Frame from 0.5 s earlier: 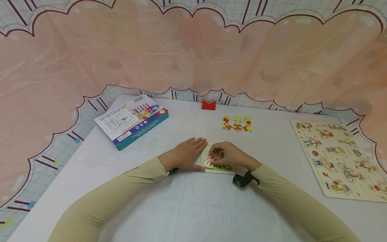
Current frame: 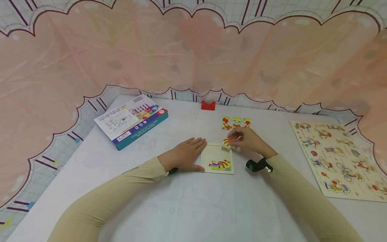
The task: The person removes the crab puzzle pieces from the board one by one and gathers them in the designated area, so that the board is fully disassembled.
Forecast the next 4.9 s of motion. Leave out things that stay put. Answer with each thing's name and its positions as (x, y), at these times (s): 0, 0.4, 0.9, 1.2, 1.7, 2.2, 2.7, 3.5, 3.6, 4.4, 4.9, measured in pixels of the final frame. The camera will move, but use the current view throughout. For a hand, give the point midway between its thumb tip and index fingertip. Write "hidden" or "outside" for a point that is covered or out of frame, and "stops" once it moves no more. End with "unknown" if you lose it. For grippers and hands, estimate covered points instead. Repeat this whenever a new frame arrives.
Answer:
yellow corner puzzle piece with red crab legs: (226, 144) (226, 136) stops
right hand: (224, 142) (224, 134) (224, 133) (224, 135) (224, 136) (224, 136) (224, 137) (226, 142) (224, 147) (213, 166) (213, 166)

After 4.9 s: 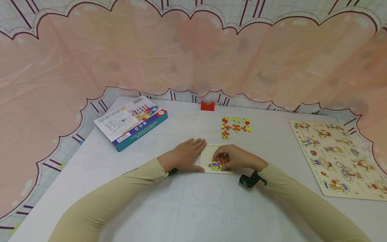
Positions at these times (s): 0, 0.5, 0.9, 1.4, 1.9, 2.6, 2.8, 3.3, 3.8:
rainbow-striped edge puzzle piece: (216, 165) (216, 165) (216, 165) (217, 165) (233, 143) (236, 136) stops
right hand: (212, 166) (213, 165) (214, 166) (215, 164) (232, 144) (236, 136) (236, 137) (236, 138) (233, 141)

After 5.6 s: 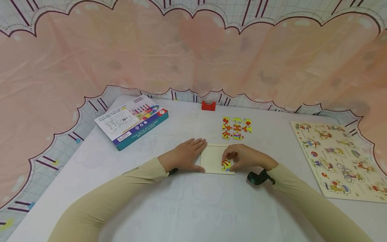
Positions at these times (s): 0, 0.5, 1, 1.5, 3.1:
yellow corner puzzle piece with blue patch: (227, 165) (227, 165) (228, 165) (226, 166) (244, 148)
right hand: (222, 167) (222, 166) (223, 164) (221, 163) (240, 147)

